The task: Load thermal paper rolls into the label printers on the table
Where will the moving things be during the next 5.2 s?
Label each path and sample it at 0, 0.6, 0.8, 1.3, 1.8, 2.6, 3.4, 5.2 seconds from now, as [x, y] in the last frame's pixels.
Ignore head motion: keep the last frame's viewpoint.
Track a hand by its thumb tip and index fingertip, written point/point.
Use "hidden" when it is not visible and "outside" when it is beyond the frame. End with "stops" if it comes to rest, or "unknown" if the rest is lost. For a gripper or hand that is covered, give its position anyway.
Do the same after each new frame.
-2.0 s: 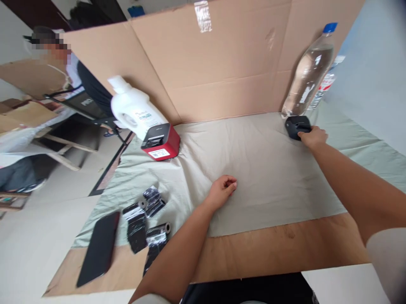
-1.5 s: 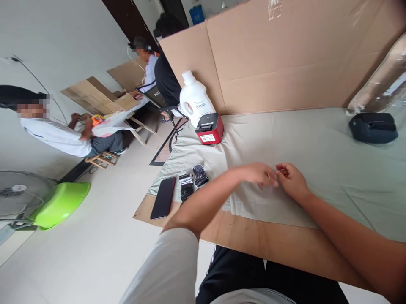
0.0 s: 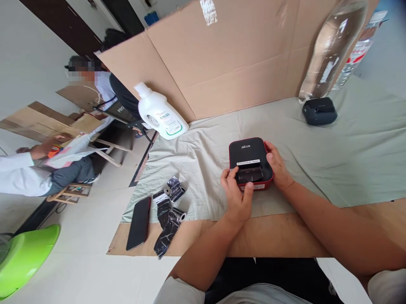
black marbled paper roll: hidden [248, 163] [248, 163] [243, 161] [239, 160] [182, 185] stops
black and white marbled paper roll: [162, 203] [162, 203] [162, 203] [162, 203] [162, 203] [164, 208] [248, 161] hidden
left hand: [250, 181]/[236, 167] [232, 174]/[223, 152] [233, 173]/[228, 155] [251, 162]/[253, 163] [238, 160]/[239, 152] [166, 197]/[167, 189] [249, 161]/[251, 157] [228, 176]/[229, 157]
right hand: [270, 157]/[263, 141] [244, 183]/[254, 178] [247, 181]/[253, 179] [253, 178]/[254, 164] [255, 178]/[256, 160] [253, 176]/[254, 162] [249, 179]/[251, 168] [273, 151]/[267, 150]

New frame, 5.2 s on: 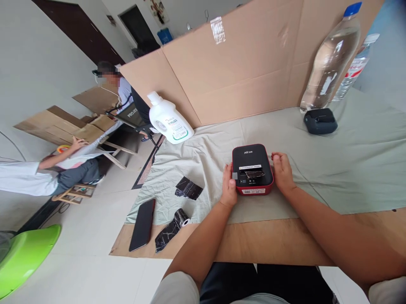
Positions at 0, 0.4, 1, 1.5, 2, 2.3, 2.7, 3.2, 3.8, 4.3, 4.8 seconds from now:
red and black label printer: [252, 169] [247, 165] [188, 139] stops
small black label printer: [320, 121] [320, 121] [320, 121] [320, 121] [277, 134] [238, 168] [247, 174] [250, 173] [261, 188] [259, 190] [259, 191]
left hand: [232, 180]/[232, 162] [228, 166]/[231, 156] [173, 140]/[178, 140] [227, 162]/[230, 162] [250, 173]/[247, 167] [238, 171]/[234, 161] [242, 174]/[241, 162] [238, 169]/[242, 170] [248, 179]/[250, 176] [251, 181]/[248, 176] [255, 187]/[253, 181]
right hand: [275, 158]/[269, 156] [264, 163]/[259, 159] [251, 175]/[248, 170] [267, 148]/[266, 142] [275, 143]/[283, 128] [241, 179]/[242, 163] [247, 178]/[253, 154] [249, 176]/[254, 154] [261, 161]/[261, 166] [257, 164]/[259, 171] [258, 164]/[256, 168]

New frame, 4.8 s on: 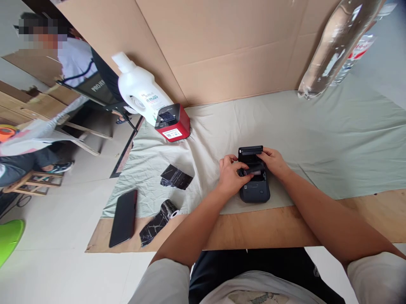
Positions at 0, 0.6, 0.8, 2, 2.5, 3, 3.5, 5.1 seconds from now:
small black label printer: [254, 179] [255, 178] [254, 177] [253, 176] [254, 175] [254, 180] [251, 180] [323, 106]
black marbled paper roll with long tail: [164, 216] [164, 216] [164, 216] [244, 208] [262, 186] [261, 195] [261, 195] hidden
white printed paper roll: [252, 171] [244, 163] [213, 185] [180, 189] stops
left hand: [249, 175]/[248, 169] [240, 163]/[238, 165] [215, 186]/[212, 184] [243, 207]/[246, 191] [257, 174]/[257, 168] [235, 164]/[234, 160] [251, 183]/[240, 162] [241, 171]/[240, 169]
right hand: [254, 151]/[252, 155] [253, 152]/[252, 154] [255, 153]/[251, 154] [253, 153]/[250, 154] [253, 152]/[251, 155] [260, 145]/[259, 156] [254, 179]/[249, 166] [329, 100]/[333, 103]

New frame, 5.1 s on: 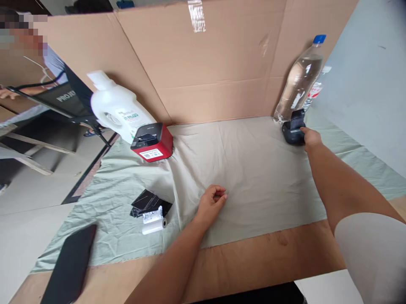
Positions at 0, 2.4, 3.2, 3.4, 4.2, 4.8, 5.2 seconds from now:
red and black label printer: [153, 142] [240, 190] [238, 191] [237, 191] [238, 187] stops
black and white marbled paper roll: hidden hidden [239, 194] [239, 194] [214, 223] [119, 264] [122, 261]
left hand: [225, 195]/[224, 193] [232, 212]/[216, 194] [219, 204]/[211, 172] [220, 184]/[222, 173] [209, 210]/[213, 196] [120, 231]/[129, 213] [148, 204]/[147, 196]
right hand: [298, 128]/[301, 130] [258, 173]/[247, 164] [255, 198]/[253, 200] [265, 170]/[253, 175] [257, 167]/[251, 171] [253, 166]/[252, 173] [252, 167]/[252, 173]

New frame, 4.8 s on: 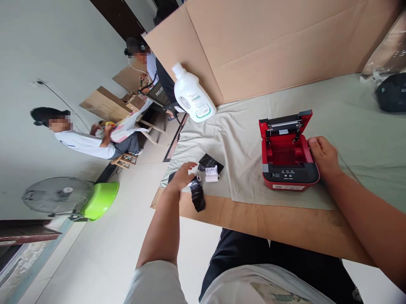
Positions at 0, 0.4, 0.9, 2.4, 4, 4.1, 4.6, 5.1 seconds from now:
red and black label printer: [287, 159] [286, 158] [283, 159] [286, 160] [278, 157] [267, 152] [208, 121] [204, 123]
black marbled paper roll: [211, 163] [211, 162] [269, 185] [291, 164] hidden hidden hidden hidden
left hand: [194, 175]/[197, 166] [208, 163]/[207, 158] [264, 191]/[268, 177] [270, 146]/[276, 133] [259, 159]/[261, 146] [247, 150]/[255, 144] [196, 119]/[202, 119] [219, 123]/[218, 123]
right hand: [309, 137]/[307, 146] [308, 138]/[307, 147] [309, 137]/[306, 146] [324, 133]/[308, 139] unknown

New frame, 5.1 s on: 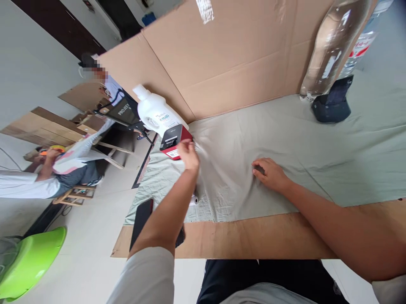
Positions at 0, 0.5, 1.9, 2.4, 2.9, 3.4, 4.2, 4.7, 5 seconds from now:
small black label printer: [331, 108] [331, 108] [243, 161] [255, 169] [256, 171] [255, 174] [257, 185] stops
black marbled paper roll with long tail: hidden hidden hidden hidden hidden hidden [250, 193] [255, 201] [254, 194]
left hand: [190, 143]/[190, 143] [227, 168]/[229, 169] [238, 180]/[219, 153] [240, 181]/[233, 156] [236, 172]/[242, 167] [236, 174]/[239, 170] [239, 177]/[241, 178] [263, 182]/[262, 187] [252, 190]/[254, 183]
right hand: [254, 170]/[251, 167] [274, 159]/[280, 145] [259, 159]/[255, 149] [246, 182]/[246, 159] [247, 185]/[245, 158] [252, 175]/[249, 153] [256, 158]/[260, 168] stops

